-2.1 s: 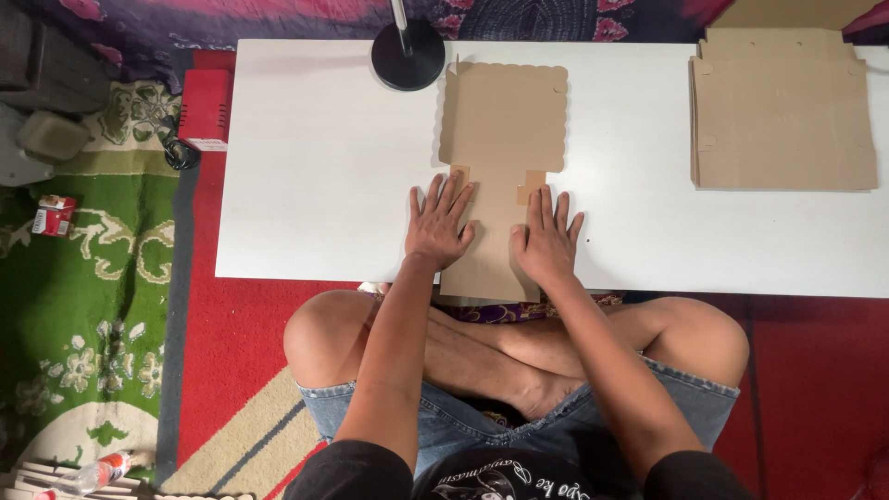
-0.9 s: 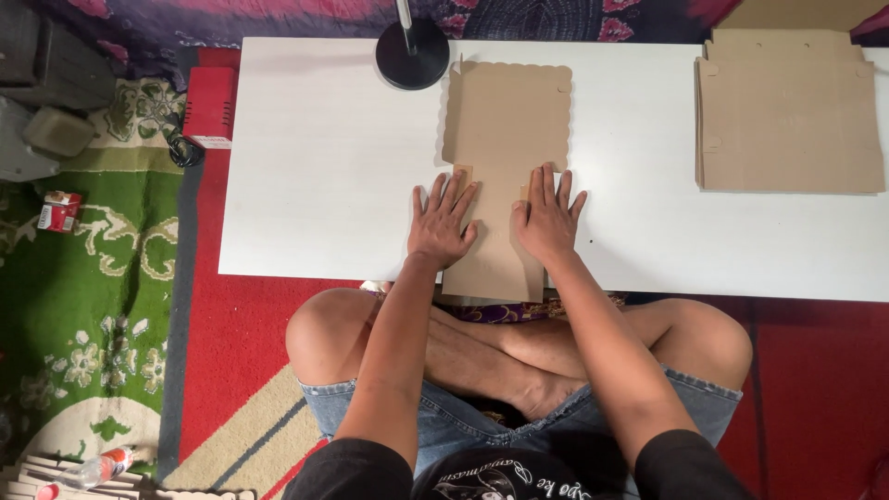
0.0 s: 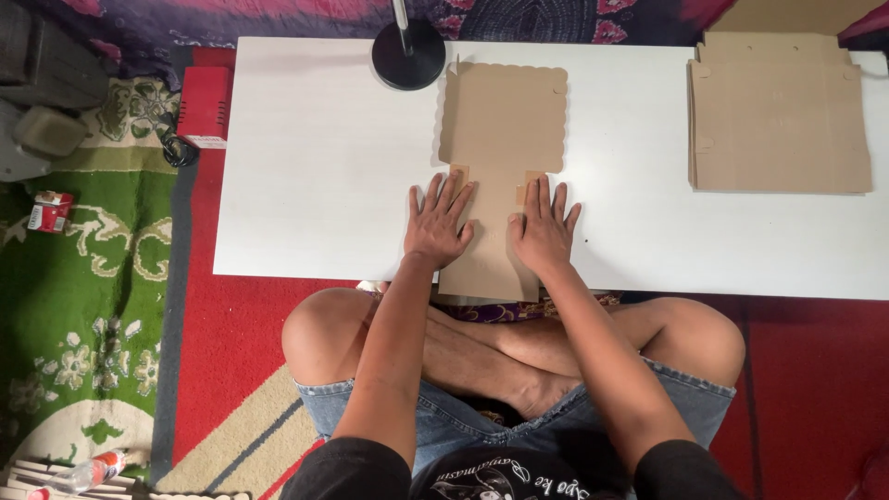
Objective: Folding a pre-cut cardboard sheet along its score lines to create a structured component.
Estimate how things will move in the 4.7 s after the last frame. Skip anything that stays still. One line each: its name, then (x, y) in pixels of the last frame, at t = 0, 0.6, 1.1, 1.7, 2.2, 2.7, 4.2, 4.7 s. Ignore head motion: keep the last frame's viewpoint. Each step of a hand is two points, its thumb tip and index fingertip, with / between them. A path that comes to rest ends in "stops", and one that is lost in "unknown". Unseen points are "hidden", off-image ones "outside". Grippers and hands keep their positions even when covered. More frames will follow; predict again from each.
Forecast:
pre-cut brown cardboard sheet: (496, 181) (496, 180) (496, 184) (529, 198) (529, 198) (531, 199) (532, 188) (533, 186)
left hand: (470, 224)/(472, 186) (471, 224)/(472, 186) (473, 226)/(473, 188) (516, 249)/(510, 212) (495, 221)/(490, 187) (493, 207)/(489, 175) (490, 167)/(479, 160) (494, 171)/(487, 163)
right hand: (516, 218)/(533, 185) (514, 204)/(533, 172) (513, 248)/(526, 210) (539, 237)/(549, 202) (539, 238)/(550, 202) (540, 238)/(550, 202) (547, 207)/(578, 171) (566, 179)/(591, 154)

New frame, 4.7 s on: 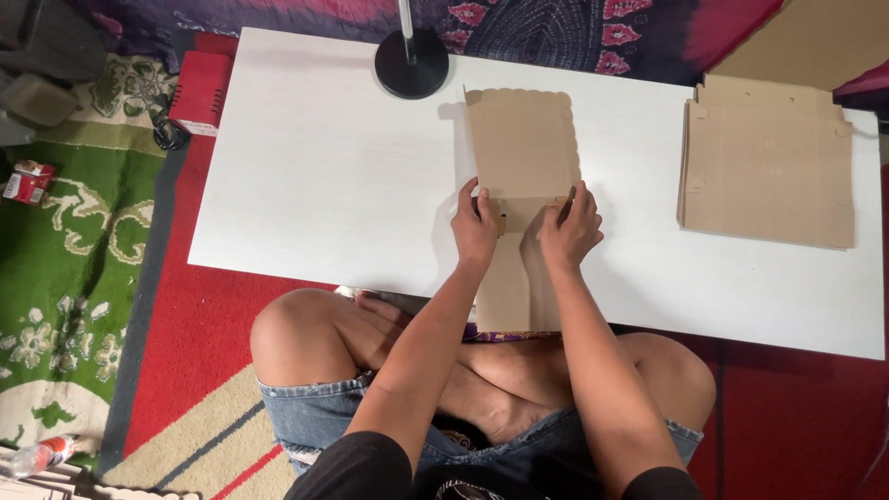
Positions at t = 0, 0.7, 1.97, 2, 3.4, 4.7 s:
left hand: (482, 191)/(477, 182) (484, 194)/(483, 192) (490, 215)/(482, 177) stops
right hand: (554, 206)/(582, 184) (582, 200)/(582, 183) (550, 196)/(558, 158) (549, 195)/(556, 157) (568, 108)/(572, 113) (482, 93)/(485, 93)

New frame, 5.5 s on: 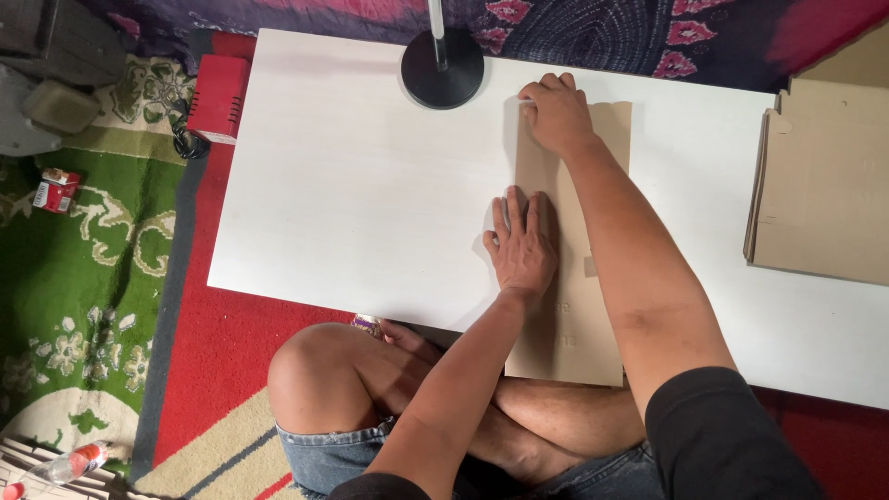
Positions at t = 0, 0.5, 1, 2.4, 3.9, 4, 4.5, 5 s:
pre-cut brown cardboard sheet: (568, 237) (568, 238) (568, 239) (566, 258) stops
left hand: (528, 243)/(534, 196) (527, 241)/(532, 196) (530, 237)/(534, 198) (525, 309)/(524, 271) (529, 263)/(532, 225) (527, 266)/(530, 229) (527, 285)/(525, 246) (532, 314)/(524, 271)
right hand: (531, 106)/(521, 98) (614, 118)/(623, 92) (619, 134)/(621, 108) (575, 291)/(591, 252) stops

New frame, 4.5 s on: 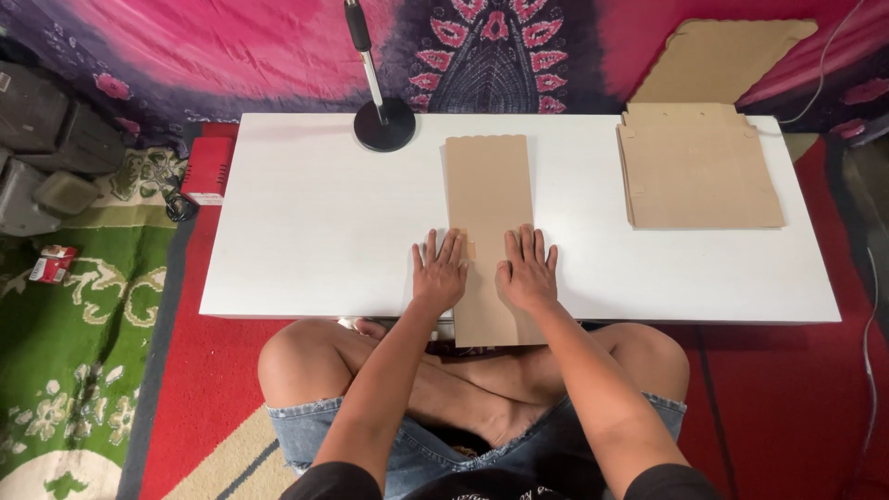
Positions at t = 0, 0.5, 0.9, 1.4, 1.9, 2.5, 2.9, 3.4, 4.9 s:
left hand: (464, 265)/(459, 238) (470, 285)/(460, 255) (470, 265)/(460, 236) (473, 264)/(461, 235) (479, 285)/(462, 254) (477, 292)/(461, 261) (472, 261)/(458, 232) (480, 277)/(462, 248) (478, 257)/(460, 230)

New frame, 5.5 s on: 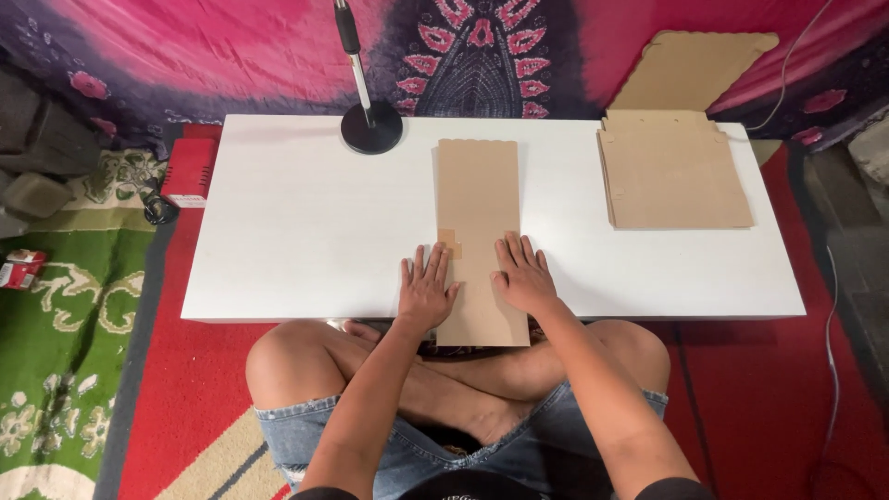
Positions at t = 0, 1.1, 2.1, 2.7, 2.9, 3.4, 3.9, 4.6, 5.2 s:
left hand: (459, 283)/(446, 252) (457, 291)/(445, 260) (454, 263)/(444, 235) (449, 275)/(438, 246) (453, 265)/(439, 235) (457, 272)/(441, 244) (458, 289)/(442, 260) (461, 291)/(444, 262) (469, 289)/(447, 261)
right hand: (494, 271)/(499, 242) (490, 286)/(496, 257) stops

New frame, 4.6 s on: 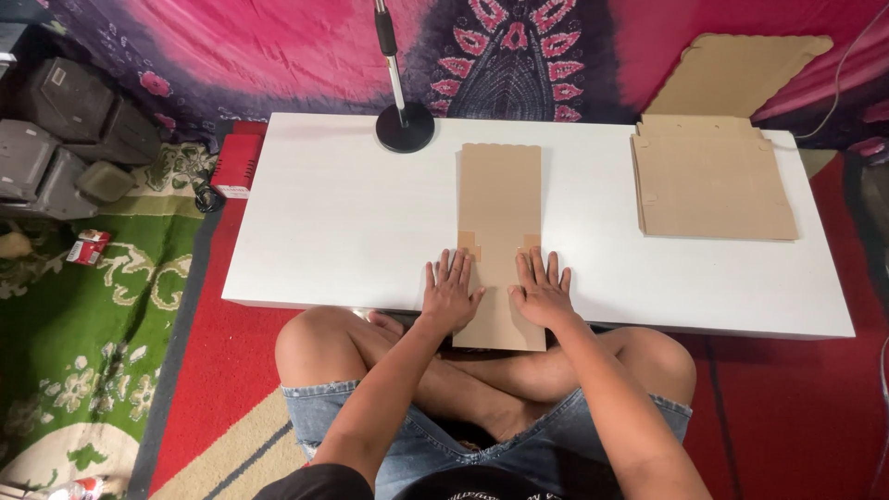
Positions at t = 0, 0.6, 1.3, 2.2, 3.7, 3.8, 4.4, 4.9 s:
pre-cut brown cardboard sheet: (500, 243) (499, 243) (500, 239) (478, 252) (484, 258) (485, 261) (484, 268) (483, 268)
left hand: (483, 288)/(468, 259) (491, 286)/(471, 258) (491, 296)/(476, 265) (463, 290)/(447, 257) (465, 297)/(451, 264) (466, 303)/(452, 268) (465, 306)/(453, 276) (464, 288)/(456, 258)
right hand: (511, 286)/(519, 257) (511, 286)/(519, 256) (512, 283)/(519, 255) (494, 300)/(497, 270) (527, 336)/(528, 304) (529, 338)/(528, 309) (501, 282)/(511, 255) (496, 300)/(511, 269)

